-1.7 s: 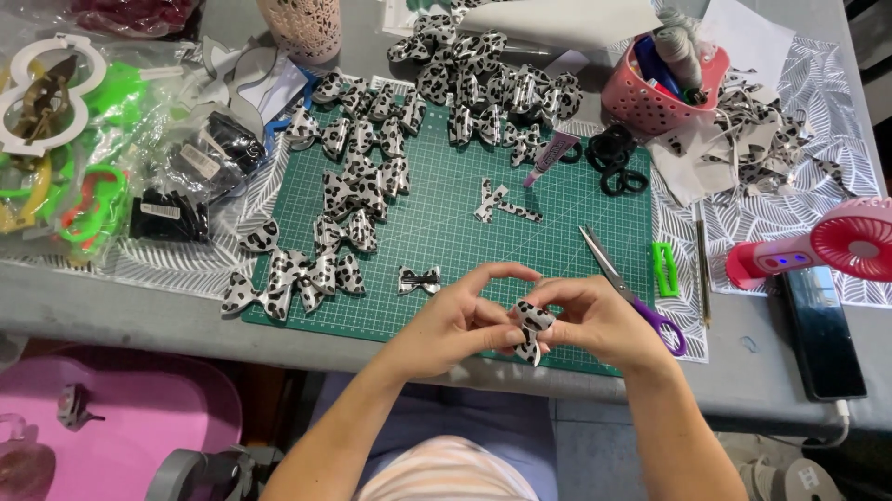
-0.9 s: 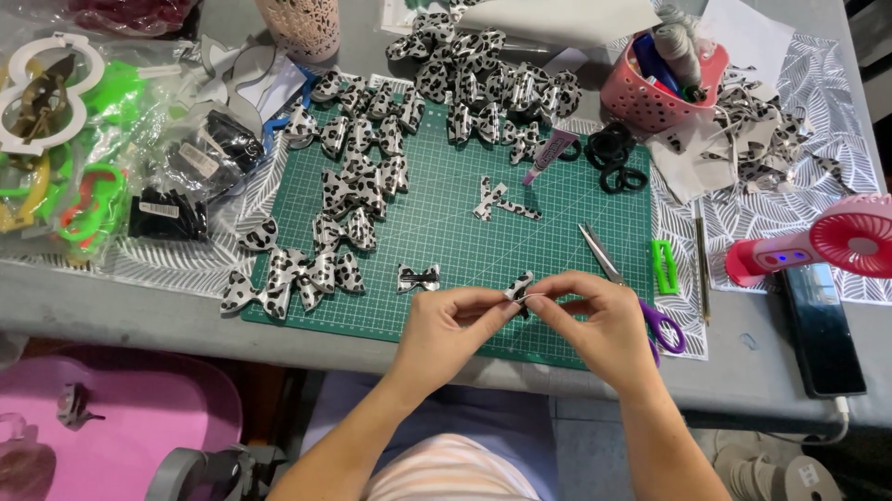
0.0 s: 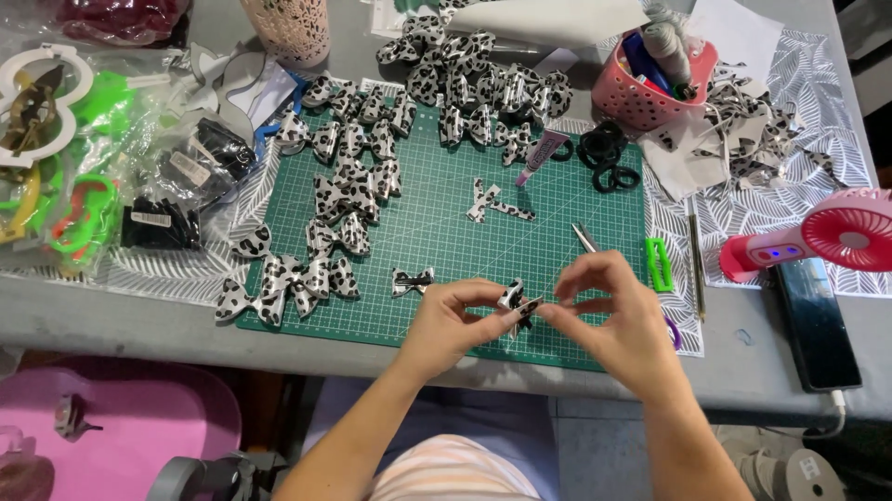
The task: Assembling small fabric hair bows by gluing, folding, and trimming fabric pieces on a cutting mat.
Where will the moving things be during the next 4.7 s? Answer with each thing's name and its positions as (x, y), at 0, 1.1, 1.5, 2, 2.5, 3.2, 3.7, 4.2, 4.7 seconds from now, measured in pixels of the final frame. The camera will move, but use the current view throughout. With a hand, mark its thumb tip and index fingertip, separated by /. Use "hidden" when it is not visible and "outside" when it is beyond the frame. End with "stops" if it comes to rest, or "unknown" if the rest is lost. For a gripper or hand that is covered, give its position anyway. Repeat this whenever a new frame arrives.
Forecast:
small cow-print bow with black clip: (519, 305) (507, 291) (516, 293) (540, 300) (543, 300) (513, 295) (482, 311) (464, 315) (466, 310)
purple-handled scissors: (620, 288) (648, 314) (577, 394) (565, 367) (563, 362) (602, 332) (579, 264) stops
tiny fabric offcut: hidden (528, 284) (538, 288) (566, 297) (570, 298) (544, 293) (530, 290) hidden hidden
left hand: (515, 319)/(519, 298) (507, 299)/(508, 292) (517, 302)/(520, 286) (538, 309)/(536, 293) (543, 309)/(542, 294) (515, 303)/(522, 287) (488, 314)/(490, 300) (467, 322)/(481, 306) (467, 317)/(476, 303)
right hand: (542, 312)/(568, 282) (620, 344)/(643, 324) (563, 445)/(584, 422) (544, 406)/(564, 384) (541, 396)/(560, 383) (572, 368)/(610, 368) (541, 294)/(546, 277) (743, 103)/(745, 112) (531, 172)/(547, 132)

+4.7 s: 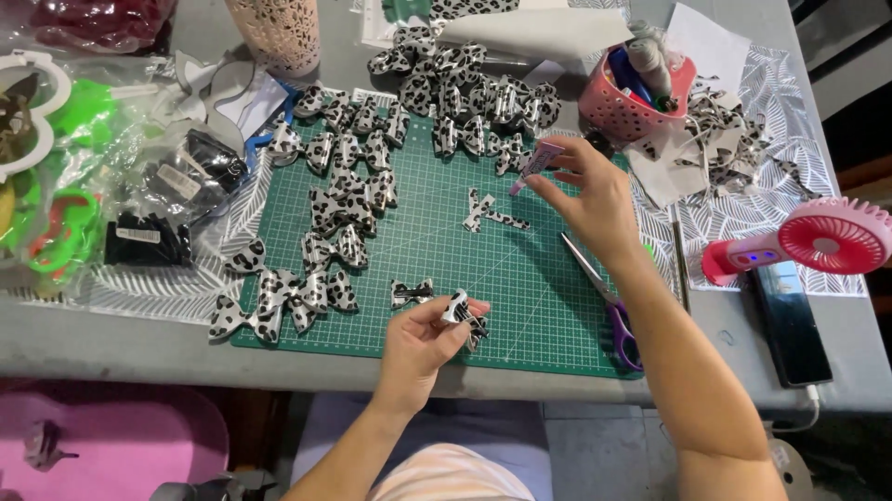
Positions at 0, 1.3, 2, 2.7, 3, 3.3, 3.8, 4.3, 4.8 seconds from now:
small cow-print bow with black clip: (467, 319) (500, 381) (501, 390) (504, 398) (506, 398) (506, 400) (504, 401) (434, 323) (441, 307)
pink glue tube: (541, 160) (594, 326) (576, 334) (584, 333) (583, 340) (590, 335) (587, 339) (591, 191) (543, 163)
left hand: (469, 325)/(476, 311) (503, 367)/(505, 369) (499, 377)/(506, 377) (498, 385)/(510, 388) (505, 385)/(512, 391) (506, 391)/(512, 395) (501, 388)/(509, 391) (446, 329)/(446, 307) (447, 317)/(449, 301)
right hand: (528, 181)/(543, 141) (643, 299)/(623, 296) (617, 304)/(596, 303) (627, 299)/(606, 299) (625, 310)/(604, 310) (633, 304)/(612, 303) (627, 309)/(607, 307) (626, 170)/(621, 168) (559, 145)/(563, 142)

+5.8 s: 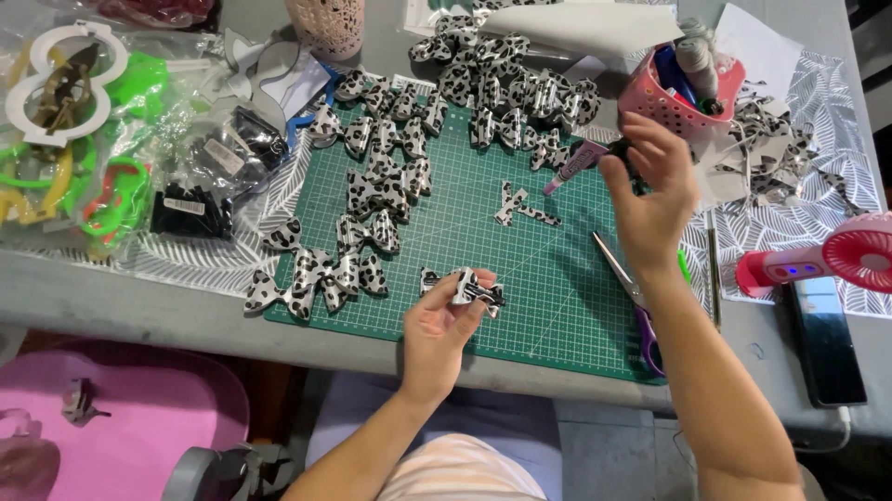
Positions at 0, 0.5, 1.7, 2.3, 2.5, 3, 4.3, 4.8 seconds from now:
small cow-print bow with black clip: (478, 292) (496, 313) (499, 311) (503, 310) (506, 312) (514, 321) (524, 308) (520, 310)
left hand: (486, 302)/(489, 288) (509, 321)/(507, 297) (496, 310)/(509, 293) (493, 318)/(512, 290) (495, 321)/(515, 288) (483, 299)/(501, 283) (513, 302)/(509, 294) (521, 310)/(516, 303)
right hand: (603, 152)/(629, 131) (518, 321)/(500, 315) (522, 320)/(518, 325) (524, 314)/(517, 320) (528, 318)/(525, 321) (533, 317)/(537, 316) (537, 305)/(537, 295) (533, 312)/(536, 299)

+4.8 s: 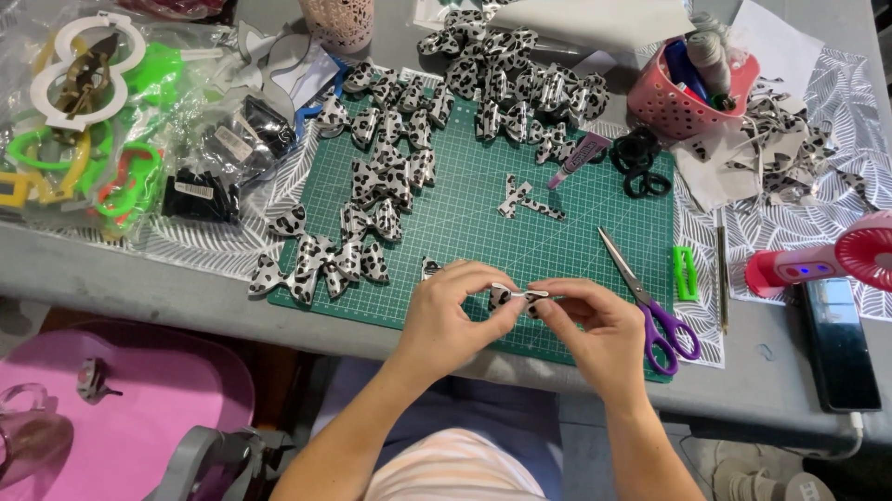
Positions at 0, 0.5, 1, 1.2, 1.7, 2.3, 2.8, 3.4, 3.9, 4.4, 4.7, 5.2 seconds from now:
small cow-print bow with black clip: (520, 298) (605, 244) (590, 176) stops
small cow-print bow with black clip: (435, 267) (435, 267) (435, 267) (435, 267) (474, 283) (523, 294) stops
pink glue tube: (581, 154) (581, 154) (581, 154) (581, 154) (581, 154) (581, 154) (584, 155) (656, 157) (629, 289) (623, 298) (622, 299) (631, 303)
narrow cow-print fabric strip: (542, 209) (542, 209) (542, 209) (542, 209) (545, 208) (540, 241) (525, 266) (523, 264) (536, 292) stops
left hand: (523, 300)/(518, 293) (466, 288)/(450, 249) (413, 323)/(394, 340) (432, 309)/(425, 301) (473, 285)/(470, 278) (537, 253)/(540, 240) (527, 268)/(527, 257) (524, 263)/(534, 267) (539, 293)/(546, 302) (541, 299)/(543, 315) (539, 300)/(535, 323) (541, 298)/(526, 331)
right hand: (536, 304)/(539, 291) (619, 257)/(639, 233) (605, 172)/(616, 156) (614, 196)/(617, 198) (554, 214)/(555, 204) (543, 258)/(572, 235) (561, 175)/(580, 144) (658, 159)/(658, 139) (681, 301)/(671, 287) (672, 313)/(669, 299) (669, 316)/(669, 301) (681, 324)/(679, 308)

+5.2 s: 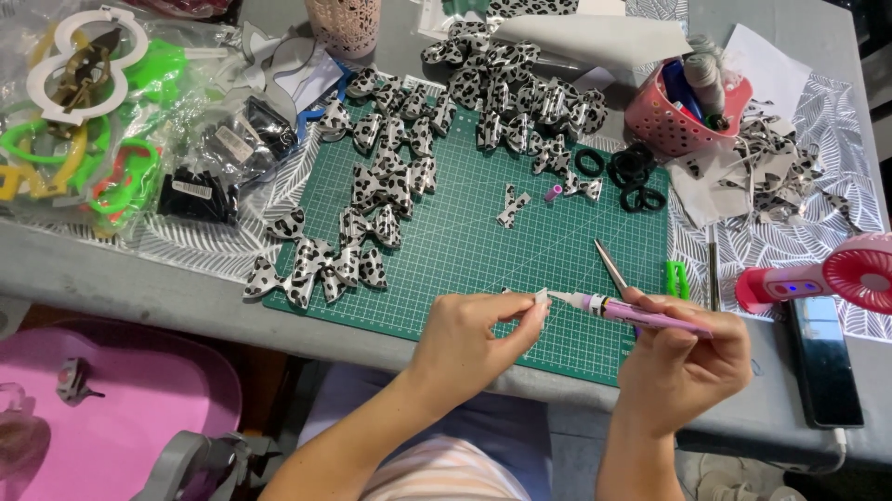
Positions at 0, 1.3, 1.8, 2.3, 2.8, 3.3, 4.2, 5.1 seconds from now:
small cow-print bow with black clip: (525, 301) (525, 301) (525, 301) (525, 301) (525, 301) (524, 309) (555, 294) (552, 293)
pink glue tube: (631, 313) (627, 176) (588, 168) stops
narrow cow-print fabric strip: (542, 305) (515, 303) (497, 297) (524, 282) (561, 304) (593, 301) (599, 271) (653, 274)
left hand: (542, 306)/(526, 338) (510, 302)/(514, 300) (492, 297)/(494, 292) (522, 282)/(524, 274) (560, 303)/(571, 296) (519, 317)/(514, 301) (565, 310)/(554, 286) (532, 307)/(528, 289)
right hand: (681, 335)/(677, 319) (640, 164)/(638, 157) (600, 154)/(599, 148) (615, 162)/(646, 131) (560, 317)/(526, 288) (594, 320)/(602, 316) (562, 309)/(600, 281) (655, 294)/(659, 287)

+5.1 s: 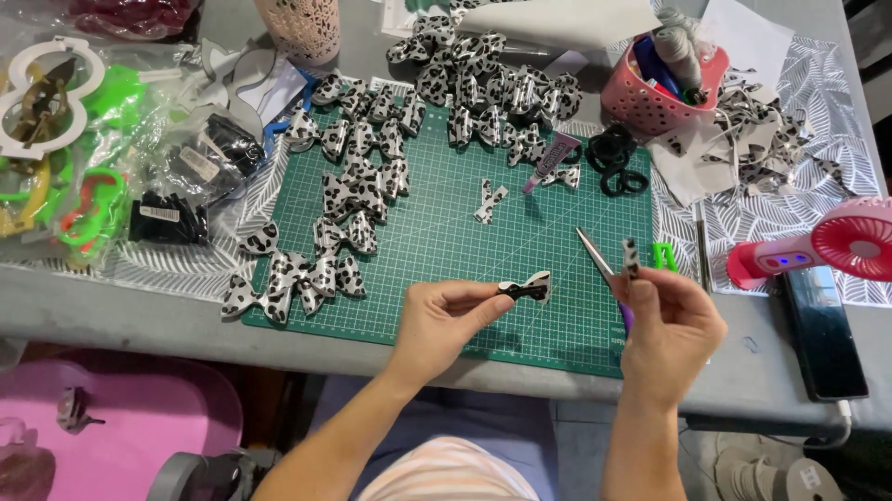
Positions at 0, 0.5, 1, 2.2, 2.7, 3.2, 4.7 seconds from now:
small cow-print bow with black clip: (525, 288) (525, 289) (528, 297) (539, 302) (538, 300) (535, 299) (525, 293)
narrow cow-print fabric strip: (630, 260) (559, 332) (541, 326) (547, 324) (541, 313) (537, 309) (538, 293)
left hand: (509, 304)/(505, 285) (507, 306)/(509, 296) (513, 316)/(514, 299) (526, 324)/(522, 303) (520, 317)/(522, 307) (508, 309)/(516, 317) (513, 279)/(523, 280)
right hand: (632, 281)/(638, 273) (565, 341)/(583, 349) (548, 334)/(583, 349) (554, 334)/(591, 350) (545, 319)/(550, 315) (534, 307)/(540, 300) (527, 299)/(537, 292)

